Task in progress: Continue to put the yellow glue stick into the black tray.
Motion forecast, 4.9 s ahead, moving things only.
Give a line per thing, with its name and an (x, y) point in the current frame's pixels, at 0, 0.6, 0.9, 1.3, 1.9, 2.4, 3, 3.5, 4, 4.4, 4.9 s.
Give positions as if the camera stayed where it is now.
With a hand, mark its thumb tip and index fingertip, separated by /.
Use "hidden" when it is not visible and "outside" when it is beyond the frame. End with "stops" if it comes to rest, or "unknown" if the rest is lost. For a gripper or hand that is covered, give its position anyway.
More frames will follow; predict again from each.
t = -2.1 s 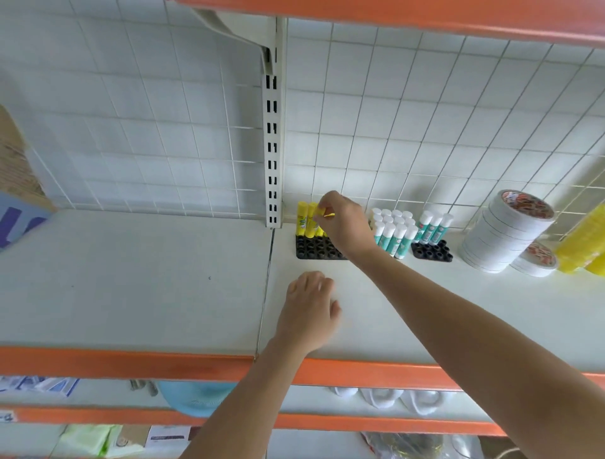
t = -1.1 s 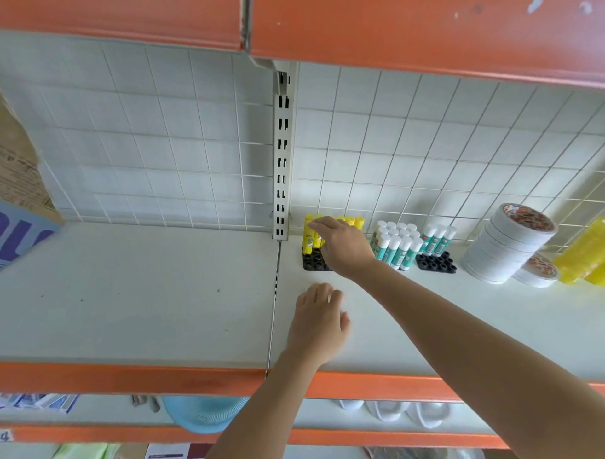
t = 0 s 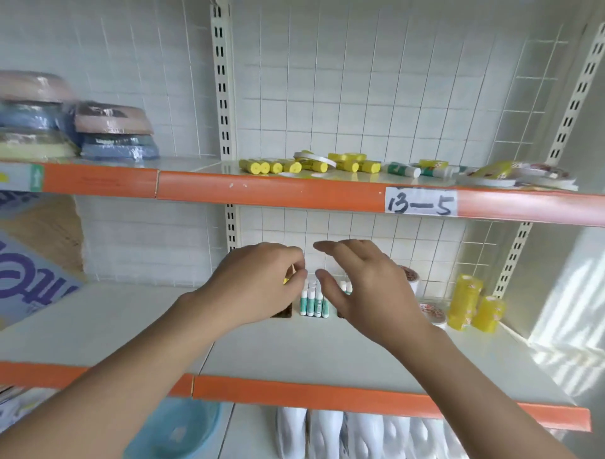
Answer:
yellow glue stick: (264, 167) (264, 167) (264, 167) (266, 156) (256, 138) (281, 199) (292, 320) (282, 325) (282, 323) (279, 322) (266, 296)
yellow glue stick: (251, 167) (251, 167) (251, 167) (244, 162) (216, 131) (242, 178) (269, 316) (265, 324) (268, 321) (270, 325) (271, 329)
left hand: (305, 265)/(302, 272) (244, 135)/(261, 139) (229, 149)/(257, 152) (239, 163)/(250, 160) (217, 141)/(221, 129) (257, 189)/(252, 164) (273, 322)/(270, 314) (268, 327)/(265, 321) (269, 329)/(266, 323) (269, 333)/(271, 326) (253, 343)/(254, 334)
right hand: (321, 269)/(316, 246) (298, 150)/(293, 143) (283, 154)/(275, 152) (263, 161)/(263, 157) (262, 137)/(261, 130) (291, 201)/(285, 184) (298, 316)/(294, 301) (287, 321)/(285, 312) (283, 320)/(284, 313) (280, 316)/(282, 309) (267, 290)/(270, 284)

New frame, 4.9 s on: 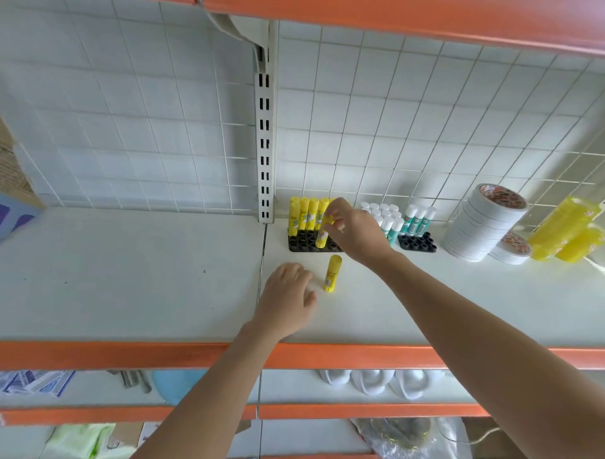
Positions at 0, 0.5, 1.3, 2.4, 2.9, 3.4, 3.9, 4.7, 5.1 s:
yellow glue stick: (324, 232) (304, 219) stops
yellow glue stick: (333, 274) (333, 274) (333, 274) (314, 221) stops
left hand: (310, 291)/(308, 279) (311, 291)/(308, 283) (311, 288)/(309, 276) (311, 290)/(309, 278) (311, 288)/(309, 275) (312, 286)/(310, 275) (333, 284)/(327, 289) unknown
right hand: (327, 225)/(329, 217) (308, 214)/(310, 207) (328, 211)/(314, 206) (320, 214)/(320, 215) (335, 222)/(316, 204) (339, 237)/(321, 203) (388, 254)/(390, 218) outside outside

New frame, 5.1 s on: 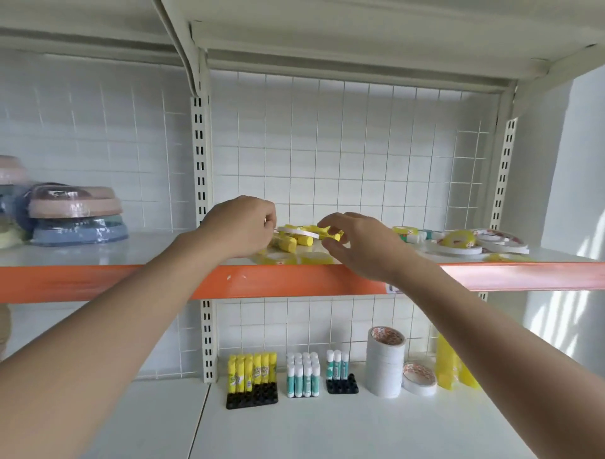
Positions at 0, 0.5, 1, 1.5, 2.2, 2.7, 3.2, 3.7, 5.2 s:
yellow glue stick: (285, 243) (285, 240) (299, 215) (316, 252) (291, 395) (281, 411) (277, 417) (271, 403) (257, 373)
yellow glue stick: hidden (262, 246) (263, 212) (270, 244) (256, 401) (254, 420) stops
left hand: (266, 218)/(273, 226) (244, 244)/(267, 239) (265, 214)/(256, 207) (277, 252)/(270, 245) (256, 398)/(255, 386) (255, 416)/(254, 408) (256, 431)/(253, 423) (230, 434)/(232, 432) (229, 439)/(229, 439)
right hand: (323, 239)/(317, 226) (279, 241)/(276, 244) (299, 211)/(297, 207) (323, 258)/(324, 243) (294, 398)/(302, 387) (277, 409)/(279, 398) (271, 410)/(273, 401) (265, 397)/(268, 388) (267, 370)/(255, 354)

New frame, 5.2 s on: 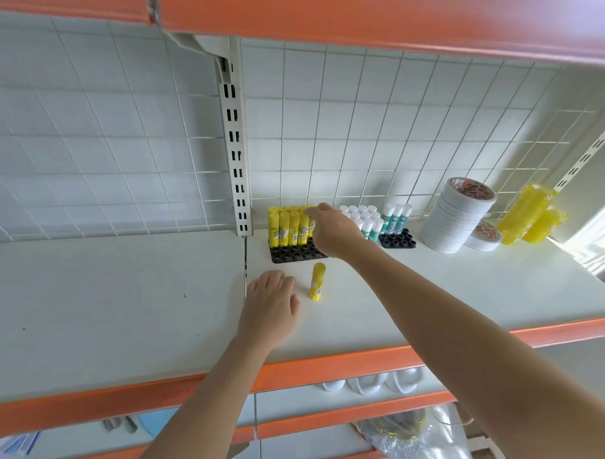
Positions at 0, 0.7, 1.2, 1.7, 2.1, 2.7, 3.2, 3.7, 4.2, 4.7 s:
yellow glue stick: (318, 281) (317, 281) (318, 225) (313, 227) stops
left hand: (290, 295)/(286, 294) (292, 295)/(288, 294) (290, 295)/(288, 293) (289, 296)/(288, 291) (289, 295)/(286, 293) (292, 294)/(288, 290) (482, 253)/(468, 262) outside outside outside
right hand: (324, 226)/(304, 207) (310, 277)/(324, 264) (322, 226)/(325, 222) (326, 222)/(319, 216) (339, 226)/(317, 216) (369, 249)/(364, 226) (555, 262)/(528, 218) outside outside outside

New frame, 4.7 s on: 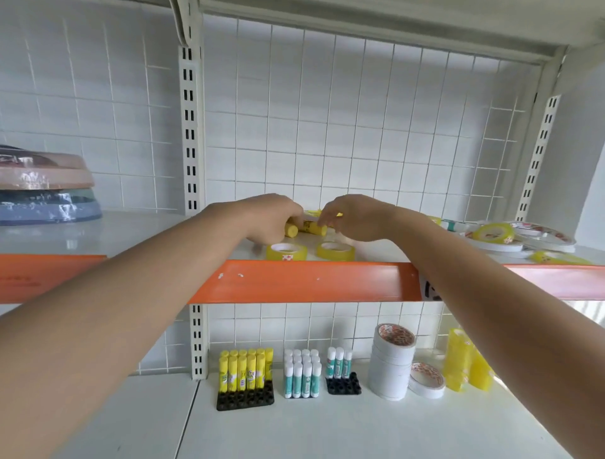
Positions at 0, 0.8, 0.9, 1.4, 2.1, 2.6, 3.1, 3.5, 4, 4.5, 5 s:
yellow glue stick: (315, 228) (318, 230) (317, 230) (338, 212) (401, 340) (317, 414) (292, 426) (292, 421) (289, 414) (273, 373) (267, 370)
yellow glue stick: (289, 229) (288, 230) (288, 229) (300, 202) (351, 328) (278, 399) (269, 421) (274, 418) (275, 423) stops
left hand: (275, 226)/(297, 230) (290, 229)/(291, 221) (289, 230)/(290, 224) (302, 205)/(301, 200) (360, 341)/(370, 316) (276, 409)/(281, 391) (268, 422)/(272, 412) (275, 424)/(276, 414) (270, 434)/(268, 421) (258, 452)/(262, 444) (255, 452)/(261, 446)
right hand: (340, 220)/(318, 226) (325, 219)/(334, 224) (321, 224)/(330, 224) (350, 196)/(344, 200) (421, 327)/(425, 304) (322, 397)/(326, 389) (293, 411)/(295, 401) (295, 415)/(290, 400) (290, 409)/(293, 398) (274, 367)/(275, 359) (271, 363)/(273, 359)

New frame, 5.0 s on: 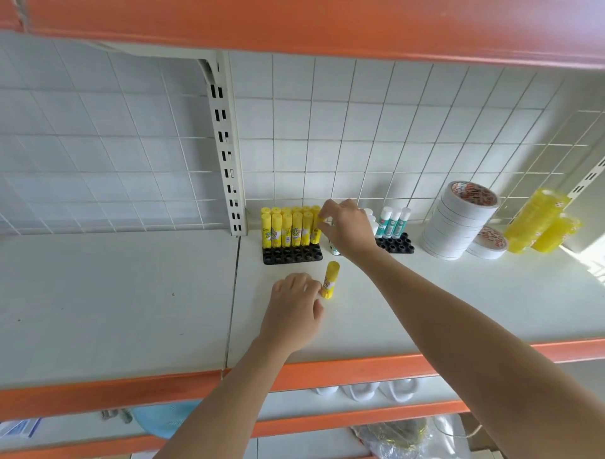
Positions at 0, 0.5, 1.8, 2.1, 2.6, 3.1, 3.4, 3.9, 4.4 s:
yellow glue stick: (330, 280) (330, 280) (297, 241) (274, 235) (267, 239) (266, 240) (265, 239) (265, 239) hidden
left hand: (313, 301)/(316, 295) (313, 300)/(315, 294) (314, 300)/(314, 293) (313, 302)/(313, 295) (311, 302)/(311, 299) (283, 305)/(281, 299) (278, 306)/(275, 304) (277, 300)/(277, 289) (435, 234)/(419, 224)
right hand: (321, 222)/(322, 217) (337, 221)/(321, 215) (302, 237)/(304, 231) (281, 235)/(283, 227) (278, 232)/(271, 230) (293, 237)/(270, 228) (290, 235)/(268, 221) (304, 248)/(281, 214) (464, 246)/(443, 196)

